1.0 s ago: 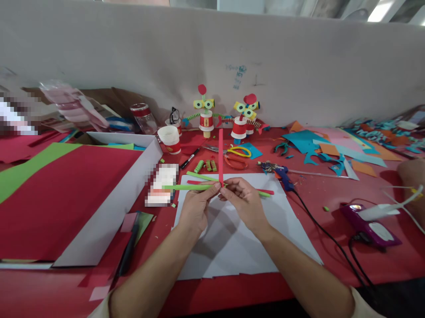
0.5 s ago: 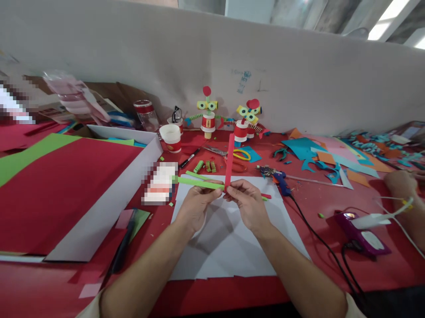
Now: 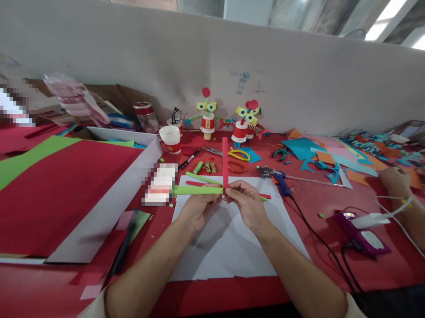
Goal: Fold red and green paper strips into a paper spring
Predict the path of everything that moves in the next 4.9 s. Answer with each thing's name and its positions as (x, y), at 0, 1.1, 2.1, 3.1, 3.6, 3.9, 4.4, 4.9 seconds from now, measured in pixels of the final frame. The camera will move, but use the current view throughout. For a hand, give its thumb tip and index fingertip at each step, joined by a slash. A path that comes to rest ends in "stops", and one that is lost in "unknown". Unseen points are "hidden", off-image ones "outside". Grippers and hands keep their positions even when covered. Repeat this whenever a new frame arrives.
left hand: (223, 192)/(219, 188) (223, 186)/(220, 182) (223, 186)/(220, 188) (223, 188)/(219, 189) (222, 189)/(220, 187) (225, 190)/(221, 186) (224, 188)/(220, 183) (219, 184)/(219, 184)
right hand: (227, 189)/(229, 190) (225, 187)/(225, 188) (220, 195)/(222, 187) (225, 187)/(224, 187) (227, 188)/(228, 188) (226, 189)/(228, 190) (224, 191)/(221, 191) (224, 187)/(223, 191)

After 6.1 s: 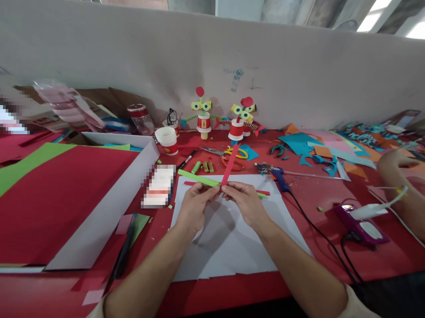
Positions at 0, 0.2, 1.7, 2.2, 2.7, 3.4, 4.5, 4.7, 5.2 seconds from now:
right hand: (222, 187)/(219, 188) (221, 188)/(217, 184) (224, 187)/(223, 186) (227, 188)/(224, 189) (228, 185)/(226, 186) (227, 186)/(223, 185) (228, 189)/(224, 183) (228, 182)/(225, 183) (228, 183)/(230, 183)

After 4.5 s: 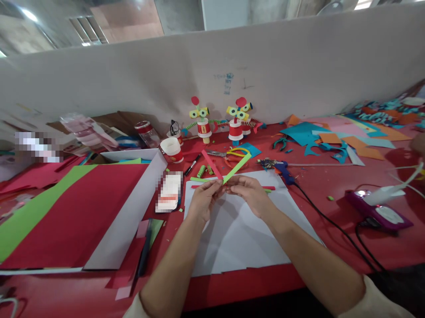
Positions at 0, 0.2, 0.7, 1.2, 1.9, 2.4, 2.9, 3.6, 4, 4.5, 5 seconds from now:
left hand: (224, 181)/(222, 181) (227, 182)/(225, 182) (229, 184)/(228, 184) (223, 182)/(219, 184) (224, 182)/(221, 186) (225, 183)/(220, 185) (227, 184)/(223, 181) (231, 186)/(228, 181) (228, 183)/(228, 181) (227, 185)/(224, 184) (224, 182)/(221, 181)
right hand: (229, 188)/(225, 182) (229, 181)/(227, 182) (230, 181)/(232, 182) (225, 188)/(225, 181) (227, 187)/(225, 181) (226, 187)/(227, 179) (227, 185)/(226, 183) (230, 183)/(229, 184) (226, 185)/(229, 187) (226, 188)/(230, 190) (225, 186)/(225, 183)

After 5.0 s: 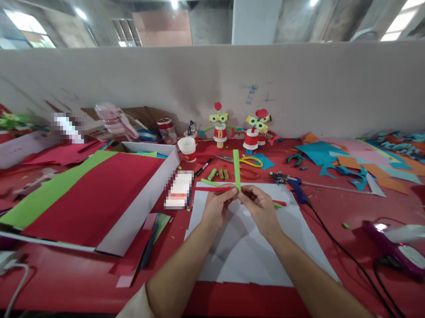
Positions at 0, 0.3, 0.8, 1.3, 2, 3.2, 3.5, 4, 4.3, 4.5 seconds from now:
right hand: (238, 192)/(238, 190) (238, 192)/(237, 189) (244, 189)/(245, 193) (242, 194)/(244, 197) (241, 190)/(240, 195) stops

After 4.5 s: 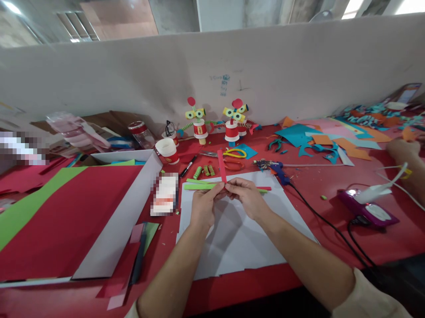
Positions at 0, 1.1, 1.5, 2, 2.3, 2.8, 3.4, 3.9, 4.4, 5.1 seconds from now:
right hand: (225, 185)/(226, 189) (227, 183)/(227, 186) (227, 183)/(228, 186) (226, 187)/(226, 188) (225, 189)/(227, 187) (226, 187)/(226, 186) (226, 187)/(227, 184) (225, 185)/(225, 186) (223, 188)/(225, 181) (223, 185)/(221, 182)

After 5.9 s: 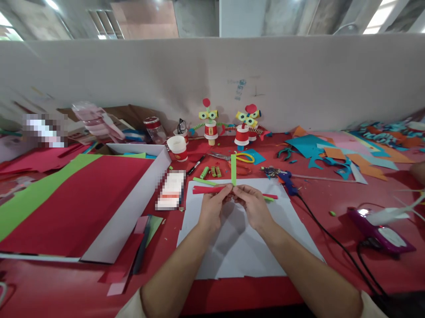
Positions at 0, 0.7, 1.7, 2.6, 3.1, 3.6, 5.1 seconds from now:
left hand: (233, 185)/(233, 187) (230, 184)/(231, 185) (229, 186)/(224, 181) (231, 188)/(229, 186) (233, 190)/(231, 180) (232, 188)/(229, 184) (231, 192)/(230, 187)
right hand: (233, 188)/(233, 193) (233, 188)/(231, 183) (230, 190)/(226, 187) (230, 190)/(228, 189) (236, 185)/(233, 184) (232, 190)/(231, 189) (230, 193)/(229, 195)

